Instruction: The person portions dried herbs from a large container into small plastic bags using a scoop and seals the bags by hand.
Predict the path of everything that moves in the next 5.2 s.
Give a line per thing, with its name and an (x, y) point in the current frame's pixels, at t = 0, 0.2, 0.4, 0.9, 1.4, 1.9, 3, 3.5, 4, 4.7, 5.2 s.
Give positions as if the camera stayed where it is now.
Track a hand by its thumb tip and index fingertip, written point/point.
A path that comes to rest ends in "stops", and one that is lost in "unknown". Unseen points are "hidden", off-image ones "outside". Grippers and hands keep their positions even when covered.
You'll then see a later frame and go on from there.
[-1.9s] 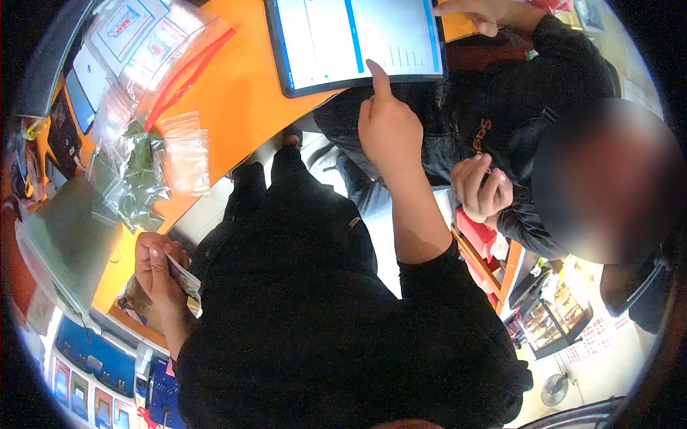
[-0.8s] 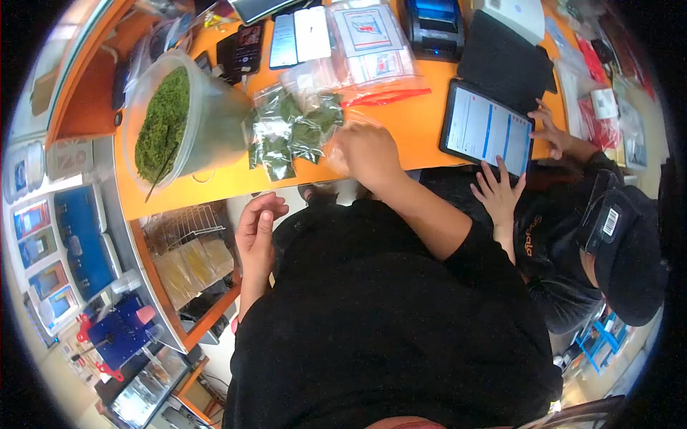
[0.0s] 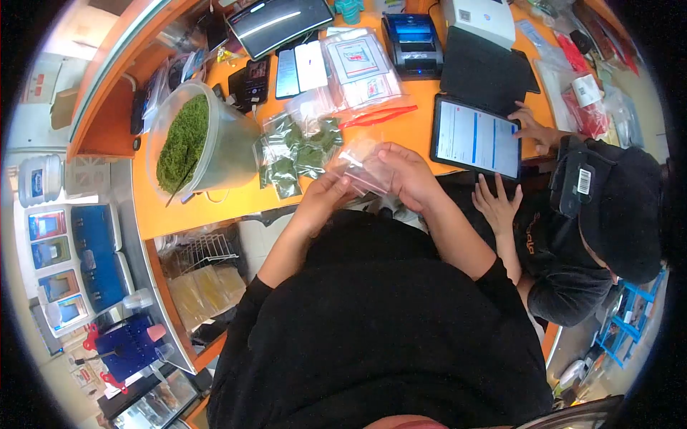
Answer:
black long-handled scoop: (182, 179) (182, 179) (182, 179) (182, 179) (182, 179) (182, 179) (187, 150) (202, 135) (160, 158) (177, 169) (177, 169)
small clear zip bag: (352, 180) (345, 182) (327, 186) (232, 194) (159, 210) (127, 260) (103, 201) (115, 173) (142, 164) (137, 172) (141, 218)
left hand: (344, 176)/(351, 170) (331, 178)/(338, 177) (307, 184)/(311, 188) (244, 211)/(241, 215) (169, 241)/(166, 242) (115, 289)/(132, 251) (106, 211)/(91, 184) (123, 173)/(98, 153) (151, 162)/(121, 130) (132, 176)/(109, 146) (129, 204)/(131, 197)
right hand: (382, 151)/(372, 151) (379, 153)/(368, 153) (383, 137)/(385, 131) (244, 221)/(247, 209) (170, 214)/(164, 210) (141, 273)/(131, 268) (161, 155)/(164, 151) (180, 140)/(187, 135) (137, 185)/(129, 194) (149, 181)/(144, 157) (140, 206)/(139, 198)

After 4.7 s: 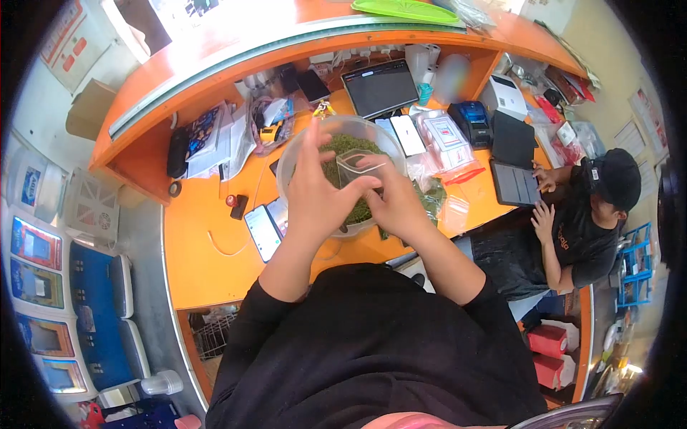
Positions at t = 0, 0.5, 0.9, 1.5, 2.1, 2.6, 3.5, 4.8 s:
small clear zip bag: (361, 175) (394, 223) (423, 243) (499, 233) (486, 187) hidden hidden hidden
small clear zip bag: hidden hidden hidden hidden hidden hidden (502, 215) (501, 229)
left hand: (365, 174)/(330, 126) (375, 204)/(377, 196) (415, 224)/(415, 220) (486, 219)/(488, 218) (490, 187)/(489, 177) (472, 218)/(468, 215) (504, 212)/(500, 223) (500, 234)/(495, 237)
right hand: (357, 193)/(364, 161) (401, 205)/(399, 197) (428, 230)/(428, 223) (514, 228)/(510, 230) (605, 200)/(602, 186) (551, 201)/(544, 197) (505, 221)/(500, 210) (504, 233)/(502, 229)

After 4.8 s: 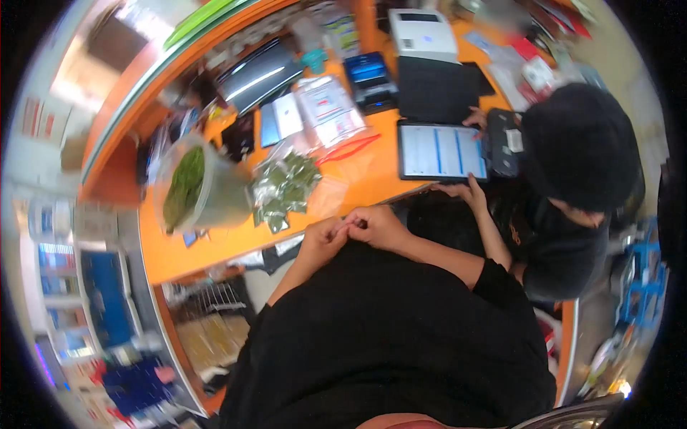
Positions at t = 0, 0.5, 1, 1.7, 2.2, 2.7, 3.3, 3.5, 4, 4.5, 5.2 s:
black long-handled scoop: (184, 209) (184, 209) (184, 209) (181, 200) (193, 187) (192, 169) (164, 200) (183, 211) stops
small clear zip bag: (347, 223) (350, 225) (238, 275) (128, 264) (124, 232) (144, 206) (154, 203) (150, 207) (158, 217) (177, 234) (258, 211)
left hand: (346, 229)/(338, 234) (341, 234)/(334, 233) (230, 258)/(258, 229) (125, 280)/(119, 246) (128, 237)/(112, 215) (150, 208)/(126, 186) (163, 201)/(130, 178) (155, 204)/(129, 178) (146, 207)/(151, 201) (164, 223)/(170, 220) (246, 205)/(248, 203)
right hand: (348, 229)/(349, 224) (357, 244)/(358, 237) (247, 260)/(243, 256) (165, 205)/(167, 199) (173, 189)/(177, 187) (176, 167)/(179, 161) (150, 215)/(140, 220) (170, 204)/(160, 201) (155, 210)/(159, 199) (178, 225)/(180, 219) (263, 208)/(263, 205)

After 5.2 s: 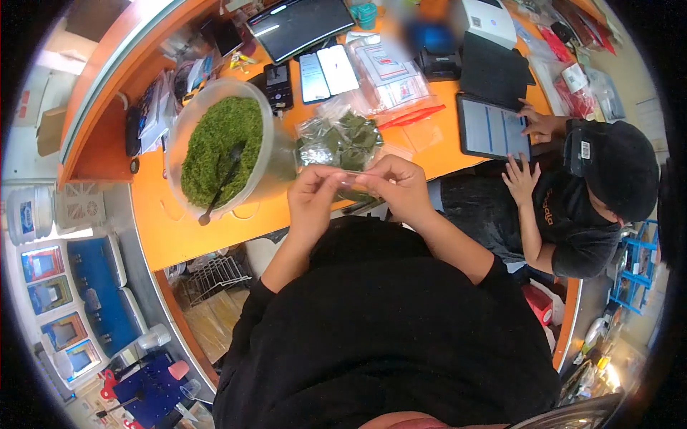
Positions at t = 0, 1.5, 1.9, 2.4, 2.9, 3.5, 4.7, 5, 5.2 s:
black long-handled scoop: (221, 184) (221, 184) (221, 184) (221, 184) (219, 157) (243, 142) hidden hidden hidden
small clear zip bag: hidden (322, 204) (297, 232) (187, 301) (117, 265) (141, 188) (173, 176) (186, 193) (181, 194)
left hand: (339, 177)/(341, 174) (327, 210)/(327, 223) (286, 243)/(285, 252) (182, 316)/(202, 271) (122, 276)/(103, 241) (147, 190)/(125, 171) (175, 174)/(142, 144) (156, 173)/(150, 154) (162, 181)/(164, 169)
right hand: (363, 182)/(361, 177) (333, 220)/(331, 214) (308, 244)/(305, 240) (194, 306)/(183, 295) (210, 166)/(216, 164) (228, 139)/(230, 136) (195, 185)/(184, 162) (196, 167)/(183, 163) (177, 181)/(166, 160)

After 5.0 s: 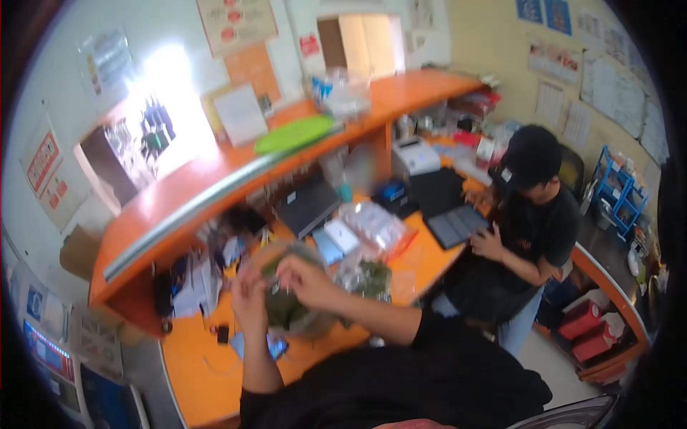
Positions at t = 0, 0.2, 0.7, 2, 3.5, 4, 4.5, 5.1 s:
black long-handled scoop: hidden hidden hidden (292, 305) (292, 305) (292, 305) (299, 280) (319, 253)
small clear zip bag: (281, 297) (287, 288) (302, 291) hidden hidden hidden hidden hidden
small clear zip bag: hidden hidden hidden hidden (337, 335) (248, 349) (223, 314) (260, 290)
left hand: (258, 279)/(250, 268) (267, 282)/(267, 276) (285, 283)/(285, 282) (353, 279)/(352, 277) (324, 322)/(314, 308) (222, 344)/(225, 316) (228, 314)/(189, 301) (264, 290)/(229, 271)
right hand: (288, 279)/(281, 273) (290, 272)/(283, 257) (303, 280)/(305, 277) (410, 280)/(410, 277) (347, 333)/(336, 328) (283, 327)/(276, 313) (288, 282)/(288, 284) (322, 240)/(319, 239)

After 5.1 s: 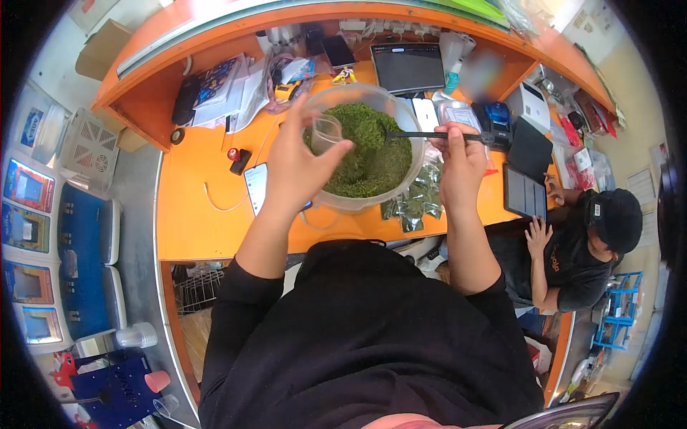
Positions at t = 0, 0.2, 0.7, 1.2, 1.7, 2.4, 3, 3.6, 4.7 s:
black long-handled scoop: (427, 135) (434, 133) (412, 149) hidden hidden (377, 169) stops
stack of empty clear zip bags: hidden hidden hidden hidden hidden hidden (486, 203) (440, 220) hidden
small clear zip bag: (326, 136) (355, 143) (356, 143) (378, 159) (409, 200) (436, 179) hidden hidden hidden
small clear zip bag: hidden hidden hidden hidden hidden hidden (471, 207) (405, 204) (378, 211)
left hand: (345, 145)/(306, 97) (370, 154)/(337, 95) (368, 151)/(330, 96) (378, 152)/(369, 128) (422, 179)/(421, 177) (453, 165)/(449, 147) (470, 209)/(466, 199) (399, 208)/(397, 215) (389, 228)/(387, 231)
right hand: (453, 128)/(447, 123) (459, 138)/(459, 132) (420, 165)/(417, 161) (377, 171)/(387, 141) (440, 185)/(437, 178) (461, 183)/(459, 178) (496, 190)/(483, 192) (445, 230)/(451, 226) (404, 233)/(399, 220)

